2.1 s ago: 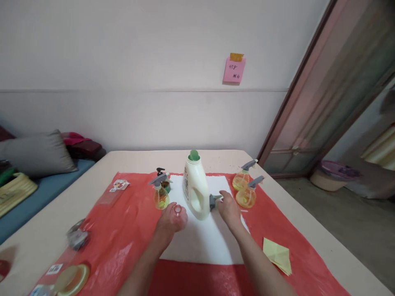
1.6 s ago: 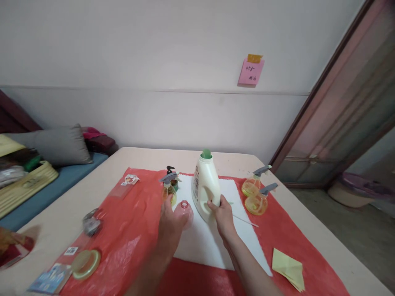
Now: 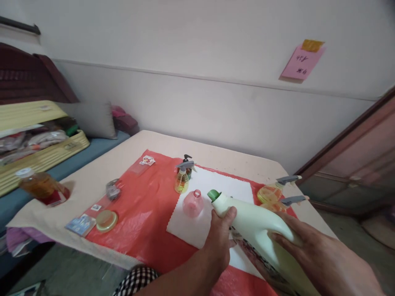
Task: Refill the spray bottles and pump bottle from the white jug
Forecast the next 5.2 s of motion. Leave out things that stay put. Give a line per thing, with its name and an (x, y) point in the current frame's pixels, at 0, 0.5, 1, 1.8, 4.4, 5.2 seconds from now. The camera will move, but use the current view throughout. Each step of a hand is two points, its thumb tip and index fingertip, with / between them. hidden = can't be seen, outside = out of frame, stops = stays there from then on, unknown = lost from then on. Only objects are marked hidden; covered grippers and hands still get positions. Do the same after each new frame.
white jug with green spout: (262, 237) (258, 232) (257, 227) (255, 221) (252, 214) (252, 214)
left hand: (231, 207)/(227, 204) (220, 199)/(223, 204) (219, 198)/(223, 203) (214, 197)/(224, 201) (212, 193)/(225, 195) (212, 194)/(225, 195)
right hand: (273, 230)/(273, 215) (261, 232)/(260, 214) (269, 228)/(265, 213) (267, 217)/(260, 205) unknown

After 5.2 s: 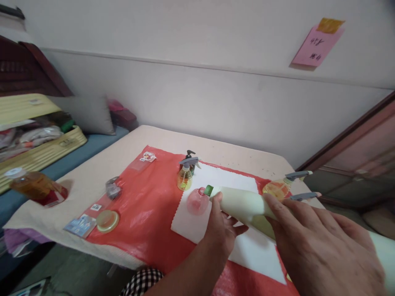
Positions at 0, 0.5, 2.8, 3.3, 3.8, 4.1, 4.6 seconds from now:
white jug with green spout: (262, 214) (262, 214) (253, 210) (261, 213) stops

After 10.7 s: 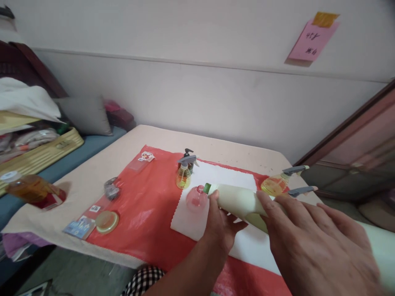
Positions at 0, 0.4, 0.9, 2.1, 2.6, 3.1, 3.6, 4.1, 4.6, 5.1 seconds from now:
white jug with green spout: (254, 206) (294, 224) (271, 206) (222, 168) stops
pink spray bottle: (196, 200) (196, 200) (196, 200) (199, 197) (202, 198) (218, 205) (241, 217) (235, 215) (231, 209) (238, 209)
grey trigger spray head with tube: hidden hidden hidden (241, 196) (284, 181) (358, 183) (304, 188) (269, 194) (261, 190) (265, 190)
left hand: (216, 190)/(235, 191) (220, 188)/(233, 189) (225, 187)/(225, 189) (201, 205)/(193, 183) (204, 200)/(198, 185) unknown

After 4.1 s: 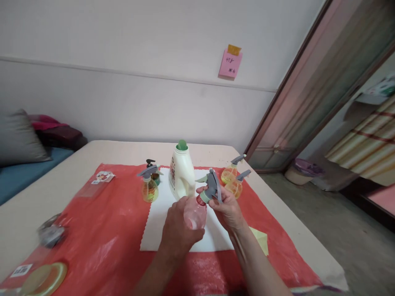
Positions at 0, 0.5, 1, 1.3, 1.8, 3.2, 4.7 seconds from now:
pink spray bottle: (195, 213) (192, 208) (197, 206) (197, 208) (196, 207) (199, 207) (245, 206)
grey trigger spray head with tube: (212, 187) (207, 185) (210, 184) (211, 184) (207, 182) (211, 182) (259, 186)
left hand: (196, 228)/(187, 198) (189, 213)/(184, 194) (194, 205)/(192, 195) (197, 206)/(195, 196) (199, 210)/(194, 194) (202, 208)/(194, 195) (194, 209)/(181, 188)
right hand: (208, 200)/(204, 189) (200, 196)/(201, 188) (198, 189)/(204, 189) (201, 189)/(204, 187) (198, 191)/(201, 187) (202, 192)/(201, 190) (245, 187)/(248, 190)

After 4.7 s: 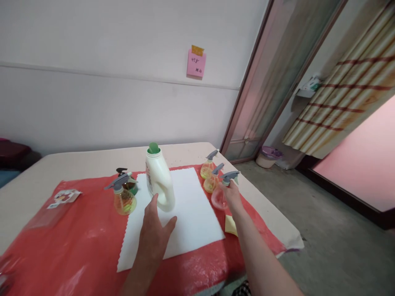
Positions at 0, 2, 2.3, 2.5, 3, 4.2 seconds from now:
white jug with green spout: (159, 178) (159, 178) (159, 178) (159, 178) (159, 178) (201, 194)
yellow spray bottle: (125, 202) (129, 203) (158, 215) (171, 238) (149, 214) (140, 225)
grey trigger spray head with tube: (118, 183) (122, 184) (169, 204) (193, 185) (201, 178) hidden
left hand: (171, 213)/(157, 194) (140, 201)/(123, 197) (160, 213)/(155, 207) (175, 245)/(177, 221) (156, 216)/(148, 202) (178, 220)/(160, 201)
right hand: (220, 180)/(222, 183) (156, 212)/(149, 204) (153, 214)/(157, 198) (179, 204)/(175, 199) (196, 182)/(200, 183) (204, 187)/(212, 182)

